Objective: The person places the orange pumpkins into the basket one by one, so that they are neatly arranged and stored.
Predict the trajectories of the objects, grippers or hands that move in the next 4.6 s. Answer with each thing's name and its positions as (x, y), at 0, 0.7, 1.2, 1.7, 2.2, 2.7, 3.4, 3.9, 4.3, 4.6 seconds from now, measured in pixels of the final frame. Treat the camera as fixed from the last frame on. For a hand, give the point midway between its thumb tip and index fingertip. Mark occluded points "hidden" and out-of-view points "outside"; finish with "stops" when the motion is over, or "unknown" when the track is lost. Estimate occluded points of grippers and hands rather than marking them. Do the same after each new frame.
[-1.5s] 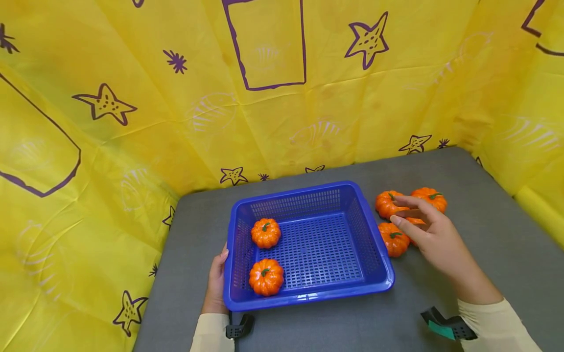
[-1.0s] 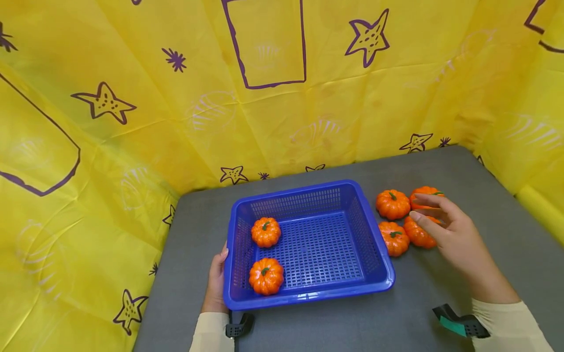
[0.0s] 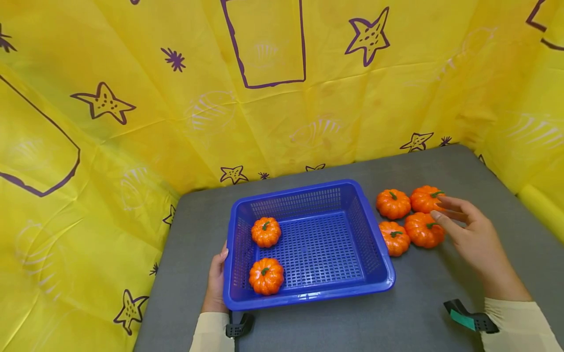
small orange pumpkin: (425, 230) (425, 230) (424, 230) (425, 229) (426, 223) (421, 216) (398, 212) (383, 210) (368, 210) (353, 211)
right hand: (437, 208) (429, 218) (427, 220) (430, 219) (432, 212) (426, 205) (403, 200) (386, 199) (370, 199) (354, 201)

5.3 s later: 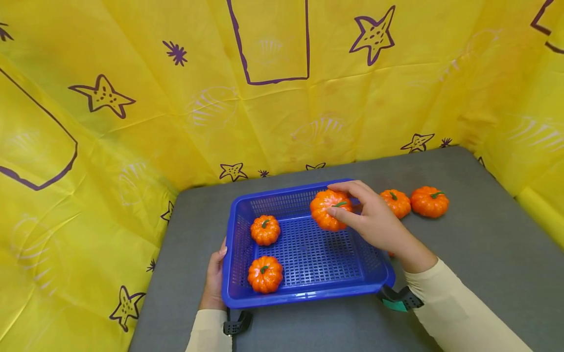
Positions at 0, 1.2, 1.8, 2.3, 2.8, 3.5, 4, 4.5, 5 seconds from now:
small orange pumpkin: (331, 210) hidden (295, 207) (293, 214) (296, 220) (297, 227) stops

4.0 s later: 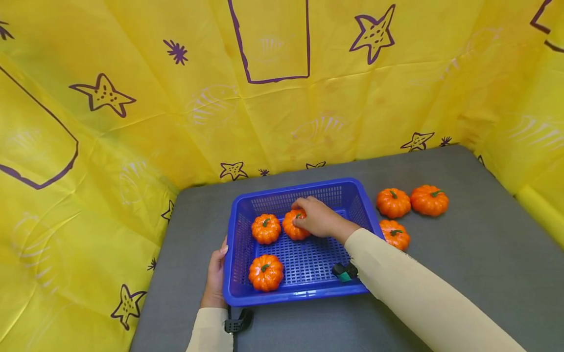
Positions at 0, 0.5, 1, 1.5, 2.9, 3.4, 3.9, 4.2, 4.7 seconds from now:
right hand: (290, 217) (291, 214) (290, 201) (295, 189) (350, 182) (366, 183) (387, 193) (394, 204) (392, 218)

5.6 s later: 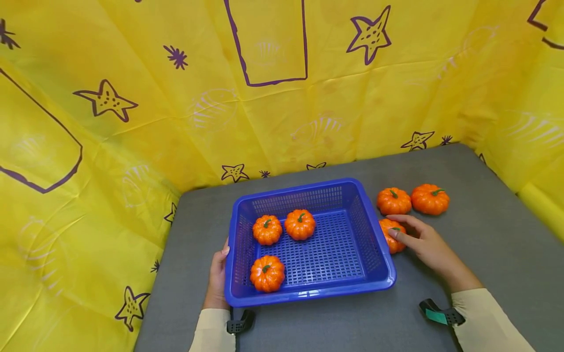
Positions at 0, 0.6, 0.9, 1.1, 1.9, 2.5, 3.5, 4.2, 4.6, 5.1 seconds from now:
small orange pumpkin: (392, 236) (394, 231) (396, 228) (397, 225) (400, 211) (391, 208) (365, 222) (343, 234) (332, 243) (321, 249)
right hand: (388, 225) (394, 222) (398, 218) (400, 214) (405, 200) (395, 199) (367, 213) (343, 227) (330, 236) (316, 241)

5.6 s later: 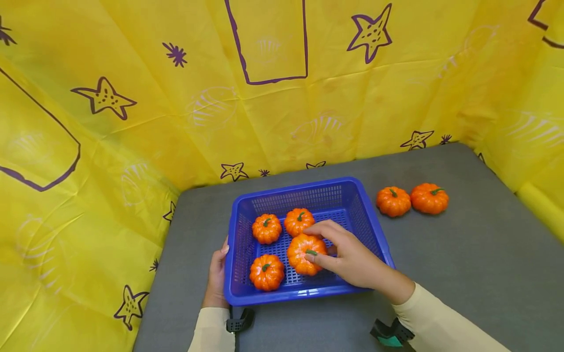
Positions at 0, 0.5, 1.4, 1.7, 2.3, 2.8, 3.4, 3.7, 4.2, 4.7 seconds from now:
small orange pumpkin: (307, 254) (304, 262) (306, 268) stops
right hand: (301, 247) (296, 254) (299, 263) (300, 263) (299, 259) (297, 254) (296, 248) (299, 248) (310, 241) (326, 230)

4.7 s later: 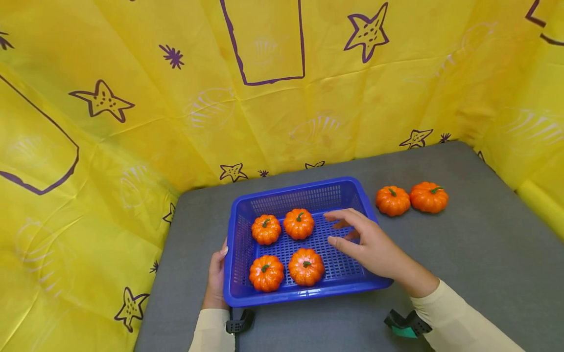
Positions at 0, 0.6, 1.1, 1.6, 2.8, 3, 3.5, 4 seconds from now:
right hand: (324, 230) (339, 222) (351, 212) (367, 204) (409, 191) (415, 190) (432, 189) (439, 191)

